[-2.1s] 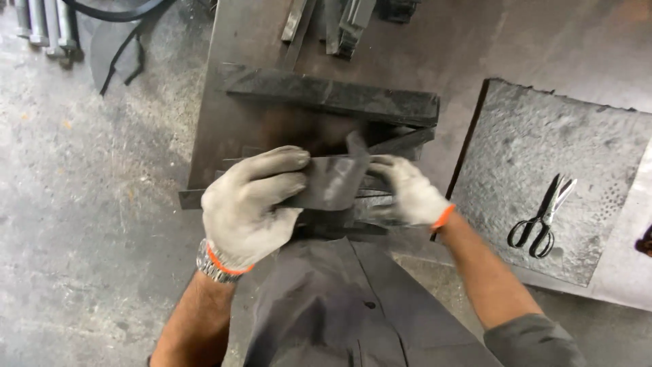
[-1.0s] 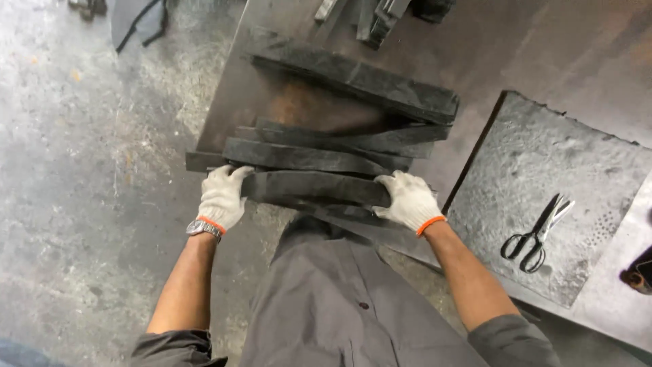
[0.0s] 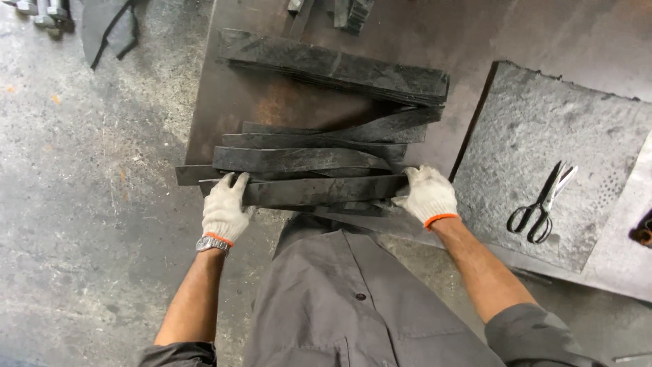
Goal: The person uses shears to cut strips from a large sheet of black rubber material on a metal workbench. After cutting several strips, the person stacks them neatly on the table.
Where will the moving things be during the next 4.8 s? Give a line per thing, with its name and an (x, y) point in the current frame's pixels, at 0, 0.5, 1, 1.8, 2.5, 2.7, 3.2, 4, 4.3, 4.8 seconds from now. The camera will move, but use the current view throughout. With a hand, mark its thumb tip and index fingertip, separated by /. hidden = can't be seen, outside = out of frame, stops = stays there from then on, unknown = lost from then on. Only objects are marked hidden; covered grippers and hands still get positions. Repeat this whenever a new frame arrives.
black rubber strip: (318, 191) (324, 192) (325, 192) (343, 147) (335, 69) (329, 65) (334, 68) stops
black rubber strip: (304, 159) (304, 159) (304, 159) (304, 159) (304, 159) (304, 159) (316, 161) (307, 162) (300, 144) (344, 162)
left hand: (253, 209)/(243, 173) (253, 207)/(246, 175) (254, 207)/(246, 175) (222, 168)/(212, 127) (235, 61)/(236, 23) (241, 64)/(233, 15) (264, 170)/(257, 135) (251, 174)/(234, 141) (237, 167)/(222, 149) (248, 121)/(241, 115)
right hand: (395, 200)/(411, 170) (417, 183)/(431, 182) (417, 178)/(428, 175) (474, 135)/(479, 131) (439, 74)/(456, 88) (448, 75)/(471, 90) (369, 157)/(393, 171) (369, 150)/(392, 152) (374, 133)/(375, 130) (448, 171)/(447, 167)

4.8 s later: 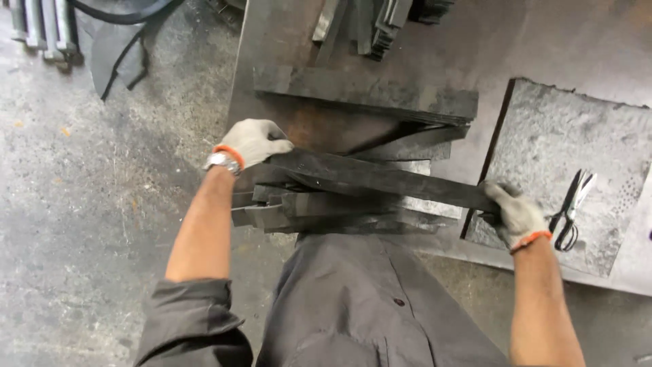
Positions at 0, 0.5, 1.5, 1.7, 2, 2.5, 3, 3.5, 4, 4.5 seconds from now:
black rubber strip: (382, 178) (372, 186) (383, 187) (395, 184) (386, 189) (375, 190) (370, 184) (348, 177) (350, 85) (357, 87)
left hand: (289, 144)/(278, 138) (298, 154)/(288, 152) (298, 165)/(284, 159) (303, 166)/(291, 158) (302, 165)/(292, 161) (302, 157)/(285, 156) (337, 169)/(333, 151) (324, 145)/(315, 122) (257, 54)/(247, 34) (265, 62)/(249, 48)
right hand: (487, 181)/(483, 177) (460, 203)/(468, 207) (476, 197)/(479, 191) (504, 188)/(501, 182) (486, 194)/(481, 192) (466, 201)/(470, 201) (406, 209)/(425, 178) (407, 210)/(418, 168) (440, 127)/(452, 85) (448, 118)/(468, 81)

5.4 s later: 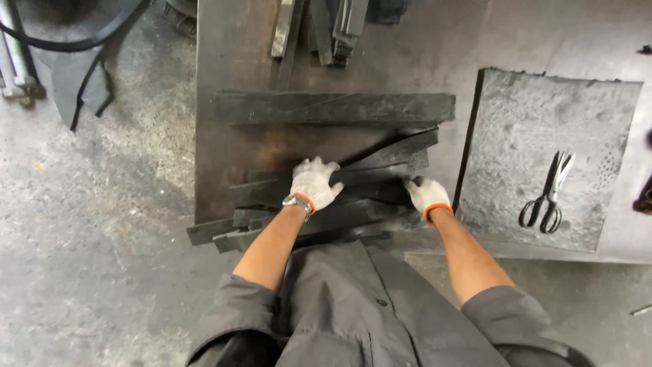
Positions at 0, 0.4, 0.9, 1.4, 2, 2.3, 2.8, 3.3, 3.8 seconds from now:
black rubber strip: (351, 192) (349, 193) (341, 196) (341, 196) (341, 207) (356, 204) (350, 217) (334, 175) (326, 179)
left hand: (342, 185)/(336, 166) (341, 190)/(336, 169) (311, 190)/(301, 171) (311, 199)/(302, 180) (272, 205)/(265, 190) (281, 208)/(278, 191) (269, 207)/(270, 199) (231, 167)/(233, 162) (241, 170)/(242, 164)
right hand: (409, 179)/(416, 184) (403, 195)/(415, 195) (376, 173)/(394, 150) (388, 198)/(406, 176) (410, 214)/(427, 202) (442, 197)/(442, 189) (451, 230)/(432, 216) (434, 186)/(438, 180) (408, 186)/(431, 187)

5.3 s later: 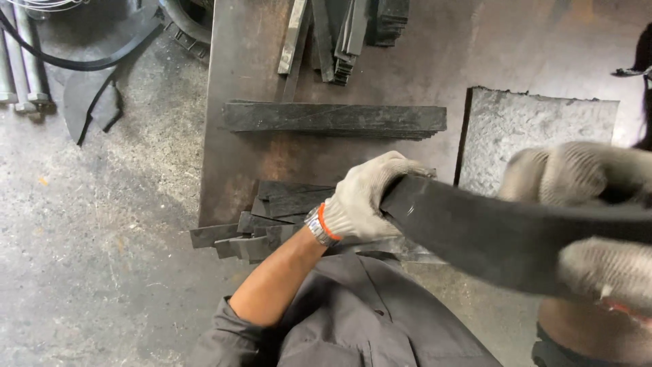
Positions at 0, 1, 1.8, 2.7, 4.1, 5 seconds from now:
black rubber strip: (489, 240) (339, 158) (339, 164) (332, 157) stops
black rubber strip: (361, 151) (361, 151) (361, 151) (366, 169) (353, 185) (354, 186)
left hand: (414, 227)/(421, 168) (278, 175)/(265, 142) (316, 178)/(318, 149) (296, 206)/(276, 191) (270, 186)/(267, 177) (274, 190)/(255, 183)
right hand: outside/(643, 128) (415, 160)/(435, 160) (382, 163)/(390, 155) (426, 180)/(448, 178) (428, 192)/(438, 194) (423, 194)/(438, 201)

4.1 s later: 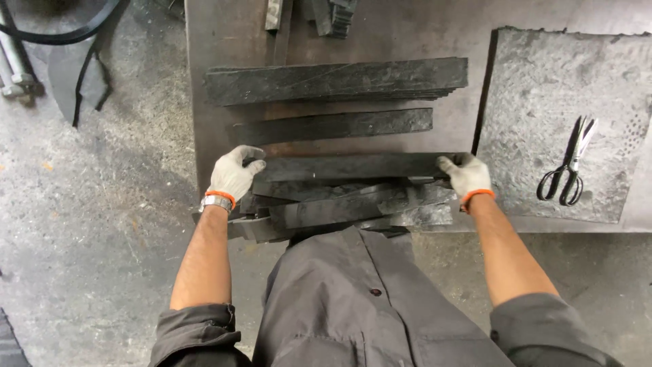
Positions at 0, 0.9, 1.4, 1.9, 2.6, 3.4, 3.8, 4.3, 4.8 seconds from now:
black rubber strip: (351, 166) (353, 166) (351, 155) (338, 133) (334, 120) (333, 116) (325, 121) (329, 121) (325, 125)
left hand: (264, 164)/(261, 153) (270, 167)/(249, 160) (270, 177)/(261, 172) (216, 149)/(212, 143) (239, 125)/(235, 123) (249, 125)/(225, 118) (261, 144)/(257, 114) (282, 149)/(276, 112) (314, 146)/(313, 109)
right hand: (441, 159)/(452, 160) (435, 160)/(452, 168) (441, 157)/(446, 156) (460, 123)/(466, 113) (432, 110)/(431, 110) (430, 116)/(442, 112) (395, 137)/(410, 113) (387, 134)/(407, 111) (381, 137)/(399, 112)

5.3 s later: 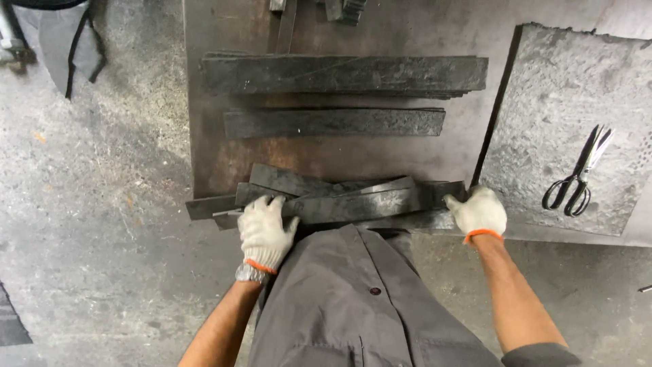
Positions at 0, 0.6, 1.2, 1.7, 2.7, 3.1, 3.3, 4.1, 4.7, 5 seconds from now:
black rubber strip: (362, 206) (382, 170) (351, 214) (343, 213) (438, 221) (357, 143) (349, 129) (348, 119) stops
left hand: (298, 221)/(280, 197) (293, 223)/(276, 178) (305, 244)/(299, 208) (295, 243)/(289, 209) (310, 206)/(300, 175) (264, 166)/(260, 129) (263, 151)/(261, 113) (272, 139)/(266, 105) (271, 141)/(267, 103) (284, 146)/(278, 102)
right hand: (447, 198)/(471, 202) (503, 145)/(491, 137) (411, 183)/(424, 196) (405, 184)/(425, 198) (618, 225)/(612, 200) (470, 135)/(474, 126) (452, 124)/(448, 120) (442, 118)/(457, 123) (434, 134)/(449, 116) (439, 118)/(451, 115)

